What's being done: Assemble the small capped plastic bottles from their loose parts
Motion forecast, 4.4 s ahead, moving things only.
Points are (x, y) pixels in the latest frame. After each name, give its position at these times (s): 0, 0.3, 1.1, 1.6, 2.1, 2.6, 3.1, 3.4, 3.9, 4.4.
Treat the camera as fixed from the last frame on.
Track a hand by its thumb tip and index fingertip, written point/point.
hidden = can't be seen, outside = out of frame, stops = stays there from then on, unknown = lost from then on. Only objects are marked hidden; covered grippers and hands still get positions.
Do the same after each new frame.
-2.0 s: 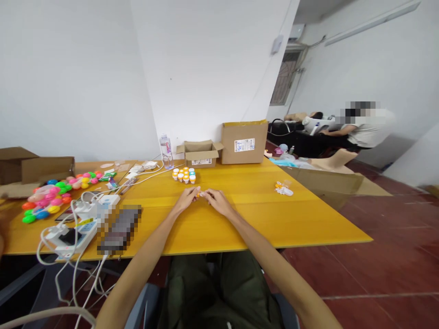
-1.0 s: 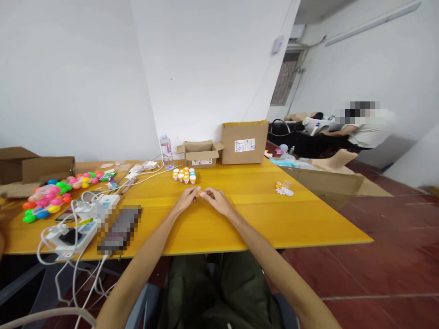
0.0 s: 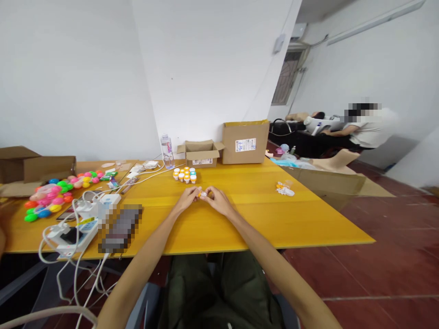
small bottle with white cap: (202, 194) (203, 194) (204, 195) (207, 191) (202, 178) stops
orange plastic collar: (281, 184) (281, 184) (281, 184) (281, 184) (281, 184) (260, 185) (243, 186) (235, 186) (208, 190) (213, 188)
left hand: (203, 187)/(198, 197) (203, 187)/(198, 197) (204, 188)/(200, 197) (203, 190)/(201, 188) (196, 190)/(198, 192) (198, 194)/(200, 196) (199, 195)/(201, 197) (199, 195)/(201, 197) (207, 199)/(208, 189) (215, 205)/(220, 196)
right hand: (200, 195)/(203, 197) (201, 194)/(204, 199) (199, 198)/(204, 197) (203, 196)/(204, 194) (199, 184)/(199, 178) unknown

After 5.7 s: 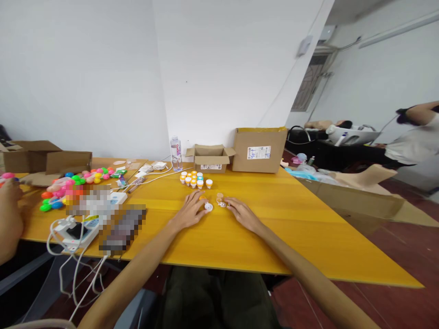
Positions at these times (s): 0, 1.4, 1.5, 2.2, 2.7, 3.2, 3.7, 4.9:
flat white plastic piece: (235, 212) (235, 212) (235, 212) (230, 208) (233, 207) (245, 211) stops
left hand: (207, 210)/(210, 204) (206, 213)/(208, 207) (206, 213)/(209, 207) (201, 211)/(207, 202) (199, 205)/(203, 208) (198, 200)/(202, 202) (199, 202)/(201, 206) (202, 206)/(201, 200)
right hand: (227, 206)/(219, 202) (235, 205)/(231, 205) (236, 205)/(233, 205) (231, 208)/(227, 206) (236, 204)/(231, 203) (209, 207)/(206, 204) (204, 202)/(201, 203) (203, 204)/(201, 203)

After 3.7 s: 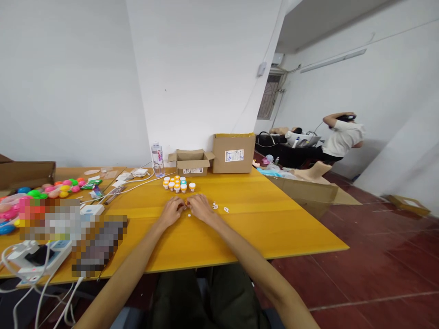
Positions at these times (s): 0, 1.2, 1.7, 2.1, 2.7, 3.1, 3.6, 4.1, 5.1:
orange plastic collar: (187, 205) (184, 207) (184, 209) (189, 215) (190, 218) stops
left hand: (183, 207)/(185, 210) (187, 210)/(185, 204) (184, 208)/(185, 212) (189, 215)/(190, 219) (193, 220)/(194, 215) (194, 224)/(194, 218) stops
right hand: (188, 206)/(186, 208) (188, 209)/(185, 207) (189, 217)/(186, 219) (198, 221)/(194, 226) (202, 220)/(200, 224) (194, 216)/(192, 220) (195, 218)/(193, 223) (195, 217)/(192, 222) (212, 204)/(208, 208)

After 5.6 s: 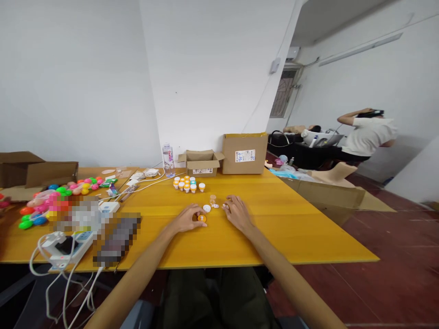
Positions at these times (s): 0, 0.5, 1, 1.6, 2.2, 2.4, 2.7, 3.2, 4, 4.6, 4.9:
right hand: (224, 206)/(221, 208) (224, 205)/(220, 209) (216, 213)/(212, 216) (213, 216)/(210, 218) (211, 215)/(207, 220) (207, 216)/(204, 220) (207, 217)/(204, 221) (207, 216)/(203, 221) (210, 221)/(200, 221) (227, 204)/(222, 203) (227, 202)/(222, 204)

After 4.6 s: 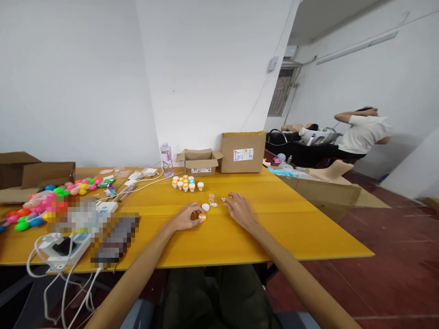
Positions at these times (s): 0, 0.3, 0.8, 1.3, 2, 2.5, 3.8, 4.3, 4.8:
right hand: (226, 203)/(221, 202) (226, 201)/(221, 203) (226, 203)/(218, 206) (213, 211)/(208, 213) (208, 218)/(198, 217) (204, 215)/(200, 218) (209, 208)/(212, 211) (202, 213)/(203, 216) (203, 215)/(199, 218)

